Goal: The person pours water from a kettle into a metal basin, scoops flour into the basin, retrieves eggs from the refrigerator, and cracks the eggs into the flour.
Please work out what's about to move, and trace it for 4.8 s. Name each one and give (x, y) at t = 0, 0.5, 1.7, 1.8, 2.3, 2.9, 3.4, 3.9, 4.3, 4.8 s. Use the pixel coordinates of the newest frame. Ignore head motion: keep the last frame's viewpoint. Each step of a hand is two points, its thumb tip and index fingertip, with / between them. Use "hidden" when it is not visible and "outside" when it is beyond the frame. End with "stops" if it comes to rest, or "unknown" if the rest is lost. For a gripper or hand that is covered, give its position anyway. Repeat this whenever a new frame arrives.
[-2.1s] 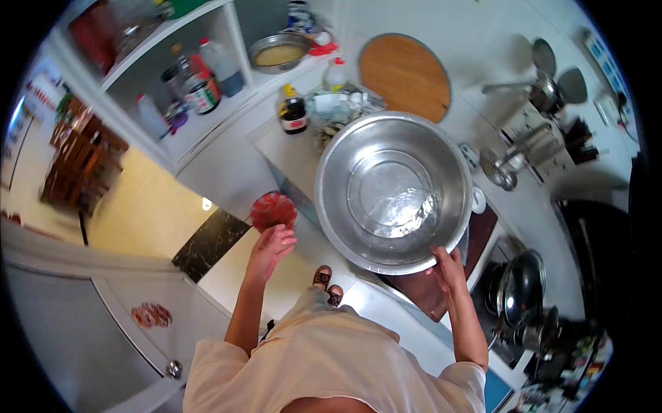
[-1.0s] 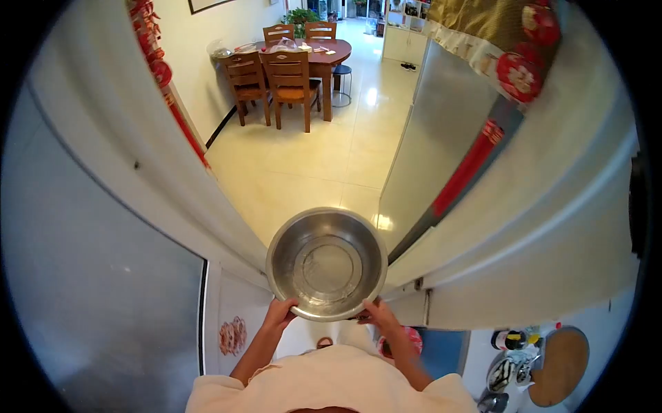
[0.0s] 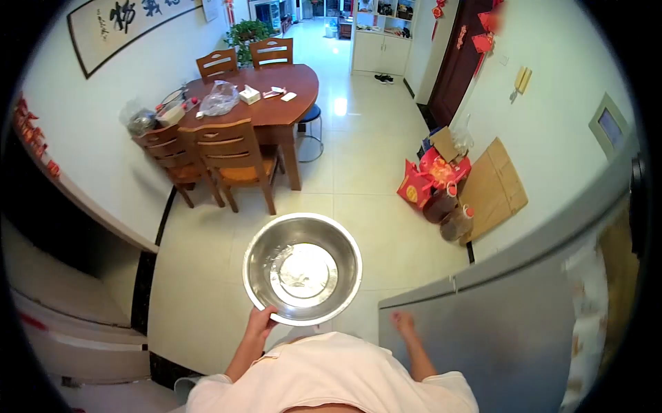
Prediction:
stainless steel basin: (302, 269) (330, 116) (362, 42) (357, 37) (334, 27) (314, 18) (306, 13) (302, 11) (299, 11) (304, 8)
left hand: (277, 309)/(275, 298) (316, 135)/(314, 135) (355, 44)/(354, 47) (352, 39)/(351, 41) (331, 29)/(329, 30) (314, 19)/(313, 20) (304, 14)/(303, 15) (299, 11)/(298, 12) (295, 10)/(294, 11) (300, 8)/(300, 8)
right hand: (392, 317)/(394, 316) (398, 261)/(398, 264) (402, 89)/(403, 90) (391, 63)/(391, 64) (374, 60)/(376, 62) (340, 28)/(340, 29) (337, 33)/(338, 34) (323, 21)/(323, 21) stops

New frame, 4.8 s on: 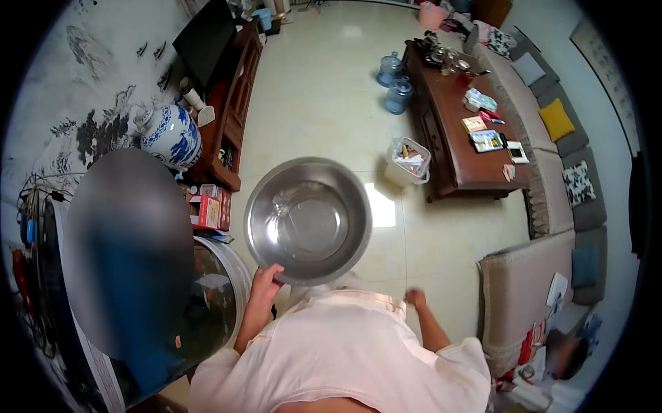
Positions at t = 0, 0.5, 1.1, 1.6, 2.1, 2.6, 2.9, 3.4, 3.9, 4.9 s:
stainless steel basin: (308, 221) (320, 72) (352, 14) (366, 5) outside (408, 5) (418, 9) (424, 13) stops
steel kettle with black handle: (433, 55) (433, 55) (433, 55) (433, 55) (432, 52) (428, 61) (430, 42) (417, 14) stops
left hand: (280, 267)/(279, 259) (298, 91)/(297, 89) (337, 18)/(335, 20) (352, 5)/(352, 7) outside outside/(396, 0) (406, 0)/(407, 3) (414, 5)/(416, 9) stops
right hand: (404, 298)/(405, 298) (397, 162)/(397, 164) (408, 85)/(410, 88) (410, 16)/(409, 17) (429, 31)/(427, 34) (431, 42)/(429, 45) (425, 23)/(425, 26) (418, 1)/(417, 0) stops

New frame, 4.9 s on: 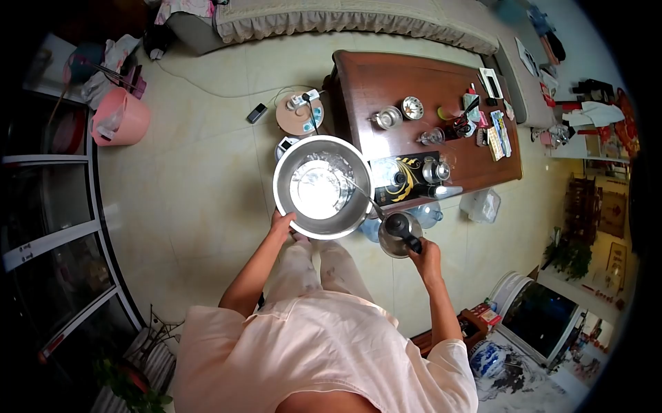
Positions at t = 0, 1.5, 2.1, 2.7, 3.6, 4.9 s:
stainless steel basin: (323, 187) (318, 173) (290, 172) (154, 176) (98, 148) (90, 152)
steel kettle with black handle: (399, 234) (389, 190) (397, 192) stops
left hand: (295, 216)/(290, 203) (299, 216)/(294, 205) (279, 224)/(272, 214) (156, 222)/(152, 215) (97, 184)/(100, 182) (81, 180)/(83, 177)
right hand: (409, 249)/(418, 248) (410, 201)/(418, 189) (281, 187)/(270, 181) (169, 190)/(162, 186) (98, 165)/(98, 164) (74, 153)/(74, 149)

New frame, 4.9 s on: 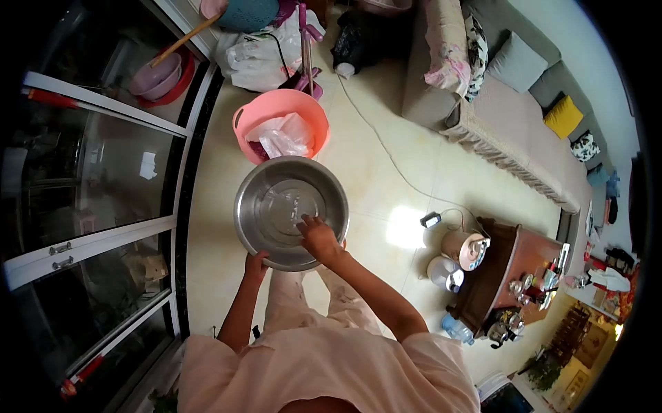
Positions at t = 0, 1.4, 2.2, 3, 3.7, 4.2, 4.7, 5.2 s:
stainless steel basin: (292, 214) (226, 135) (231, 117) (238, 118) (228, 124) (220, 134) stops
white plastic flour bag: (280, 136) (280, 136) (288, 137) (295, 139) (279, 142) (295, 139) (299, 139) (286, 140)
left hand: (266, 254)/(263, 244) (203, 164)/(203, 160) (222, 146)/(220, 141) (228, 146)/(227, 141) (218, 151)/(218, 146) (212, 161)/(212, 156) stops
right hand: (305, 238)/(304, 229) (286, 197)/(288, 195) (287, 143)/(290, 135) (284, 139)/(282, 141) (288, 152)/(282, 149) (299, 149)/(297, 147) (302, 146)/(302, 146) (285, 131)/(284, 131)

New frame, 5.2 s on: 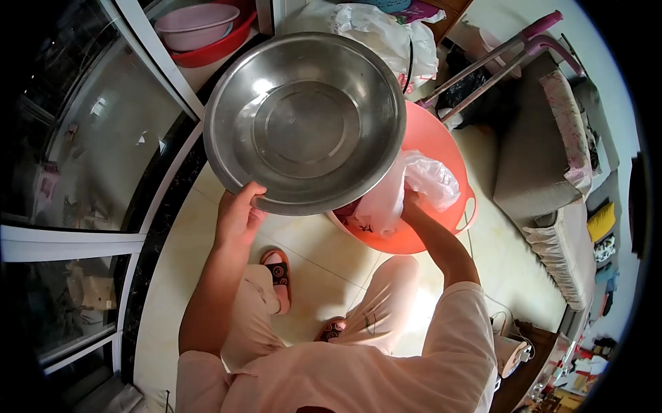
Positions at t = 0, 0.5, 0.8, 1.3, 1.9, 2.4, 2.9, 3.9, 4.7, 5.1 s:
stainless steel basin: (304, 124) (304, 120) (309, 123) (316, 126) (334, 134) (322, 123) (336, 124) (315, 123) stops
white plastic flour bag: (399, 193) (389, 190) (393, 199) (400, 205) (379, 203) stops
pink plastic scoop: hidden hidden hidden hidden (424, 216) (415, 215) (453, 227) (356, 90) (355, 61) (387, 67)
left hand: (259, 187)/(260, 175) (260, 183)/(260, 170) (263, 188)/(262, 170) (270, 189)/(267, 171) (283, 191)/(281, 175) (276, 179)/(277, 171) (290, 175)/(295, 171) (292, 170)/(287, 159) (290, 170)/(290, 169) (288, 173)/(285, 168)
right hand: (399, 175)/(394, 174) (368, 180)/(368, 181) (372, 190)/(373, 190) (422, 216)/(425, 216) (440, 242)/(438, 240) (434, 243)/(430, 243) (479, 281)/(474, 272) (413, 128)/(411, 117) (428, 131)/(418, 109) (440, 140)/(440, 121)

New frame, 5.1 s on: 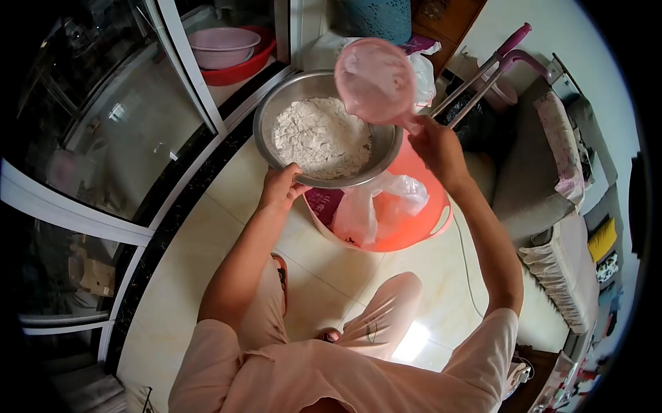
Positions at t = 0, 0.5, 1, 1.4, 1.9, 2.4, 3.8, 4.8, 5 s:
stainless steel basin: (327, 130) (324, 127) (325, 129) (324, 129) (326, 130) (327, 131) (315, 129) stops
pink plastic scoop: (376, 83) (442, 224) (401, 207) (401, 207) (385, 201) hidden hidden hidden hidden
left hand: (299, 165)/(297, 163) (292, 162)/(292, 159) (293, 164)/(292, 159) (292, 165)/(291, 160) (291, 167)/(291, 163) (291, 168)/(292, 166) (280, 168)/(283, 165) stops
right hand: (417, 136)/(417, 122) (470, 271)/(461, 267) (429, 226)/(426, 235) (424, 222)/(427, 231) (403, 218)/(407, 222) (376, 205)/(380, 207) (362, 221)/(363, 218) (313, 189)/(309, 181) (327, 191)/(316, 182)

